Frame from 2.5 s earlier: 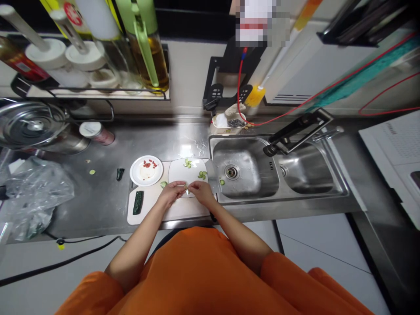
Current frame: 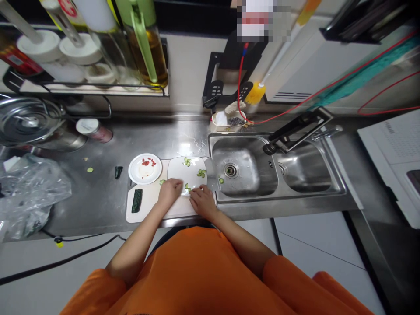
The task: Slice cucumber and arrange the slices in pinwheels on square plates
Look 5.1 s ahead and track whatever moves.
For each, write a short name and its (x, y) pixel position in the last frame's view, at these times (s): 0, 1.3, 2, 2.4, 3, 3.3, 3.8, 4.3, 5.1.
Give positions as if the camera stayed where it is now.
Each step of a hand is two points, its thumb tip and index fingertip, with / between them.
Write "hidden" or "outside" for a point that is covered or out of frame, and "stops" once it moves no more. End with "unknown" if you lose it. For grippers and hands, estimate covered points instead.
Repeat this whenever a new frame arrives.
thin cucumber slice: (161, 182) (175, 186) (188, 186) stops
left hand: (180, 184)/(183, 184) (174, 186)/(171, 185) (184, 184)/(186, 183) (186, 187)/(184, 185) (185, 190)/(186, 189) stops
right hand: (191, 199)/(189, 193) (186, 186)/(184, 184) (189, 180)/(188, 183) (190, 183)/(188, 184) stops

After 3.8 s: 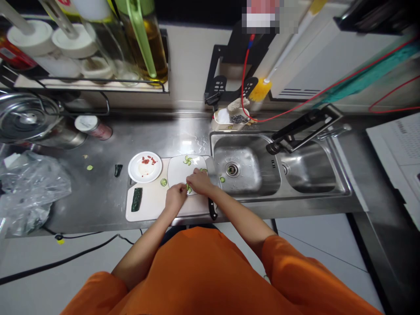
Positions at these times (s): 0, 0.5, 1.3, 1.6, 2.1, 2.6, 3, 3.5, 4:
thin cucumber slice: (163, 182) (163, 182) (163, 182) (163, 182) (163, 182) (164, 182) (178, 179) (177, 181) (175, 175)
left hand: (185, 189)/(187, 189) (185, 189)/(187, 189) (184, 189)/(187, 190) (184, 188)/(186, 188) (161, 184)/(159, 180) (163, 182)/(162, 182) (177, 181)/(174, 180) (176, 178)/(177, 181) (172, 176)/(172, 175)
right hand: (190, 182)/(189, 185) (189, 182)/(190, 184) (193, 183)/(191, 184) (196, 185)/(194, 185) (198, 189)/(197, 190) (197, 190)/(196, 191) (181, 178)/(179, 176) (180, 178)/(179, 181) (180, 172)/(179, 175)

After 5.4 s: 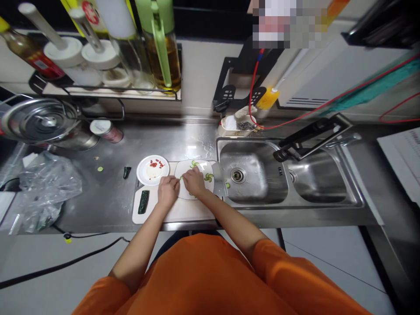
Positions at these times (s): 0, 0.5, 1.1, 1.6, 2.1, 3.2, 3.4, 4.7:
thin cucumber slice: hidden hidden hidden (171, 185) (181, 189) (181, 183) (180, 181) (181, 179)
left hand: (178, 182)/(180, 180) (179, 182)/(179, 181) (169, 183)/(170, 181) (170, 186)/(169, 185) (179, 188)/(178, 186) (181, 182)/(179, 179) (179, 180)/(178, 177) (177, 176)/(178, 174)
right hand: (184, 178)/(183, 179) (188, 184)/(182, 179) (189, 183)/(185, 179) (191, 194)/(189, 191) (185, 186)/(183, 186) (185, 183)/(184, 185) (184, 182)/(182, 186) (184, 178)/(184, 179)

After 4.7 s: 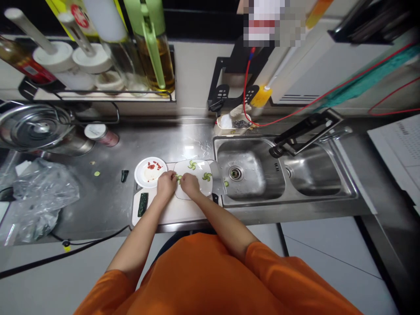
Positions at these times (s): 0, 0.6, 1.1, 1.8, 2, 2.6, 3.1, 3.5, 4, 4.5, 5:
left hand: (175, 176)/(176, 174) (175, 177)/(178, 177) (175, 176)/(177, 177) (169, 181)/(172, 178) (167, 190)/(169, 186) (187, 197)/(186, 192) (192, 196)/(194, 193) stops
right hand: (183, 178)/(182, 180) (182, 179)/(180, 176) (182, 178)/(181, 177) (189, 179)/(184, 177) (199, 182)/(194, 179) (205, 198)/(201, 194) (200, 197)/(195, 190) (201, 195)/(196, 190) (201, 195)/(196, 191) (201, 196)/(196, 190) (199, 192)/(194, 189)

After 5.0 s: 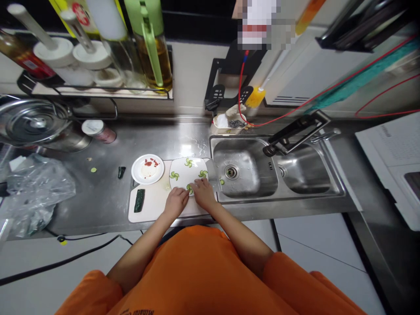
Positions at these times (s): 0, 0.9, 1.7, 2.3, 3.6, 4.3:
left hand: (188, 194)/(190, 191) (188, 194)/(190, 190) (187, 184)/(190, 184) (187, 186)/(190, 186) (186, 193)/(187, 194) (184, 191)/(186, 191)

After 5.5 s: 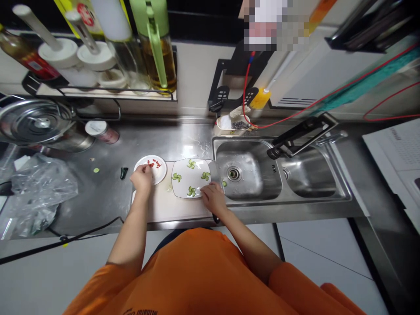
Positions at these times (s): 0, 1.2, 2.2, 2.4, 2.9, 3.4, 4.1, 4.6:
small red chili piece: (147, 166) (153, 180) (178, 182) (179, 182) (178, 176) stops
left hand: (148, 167)/(148, 166) (151, 178)/(152, 178) (178, 183)/(176, 181) (178, 185)/(177, 183) (176, 178)/(177, 177) stops
right hand: (203, 192)/(200, 191) (180, 185)/(177, 183) (181, 180)/(180, 184) (182, 181)/(180, 184) (181, 175)/(178, 177) stops

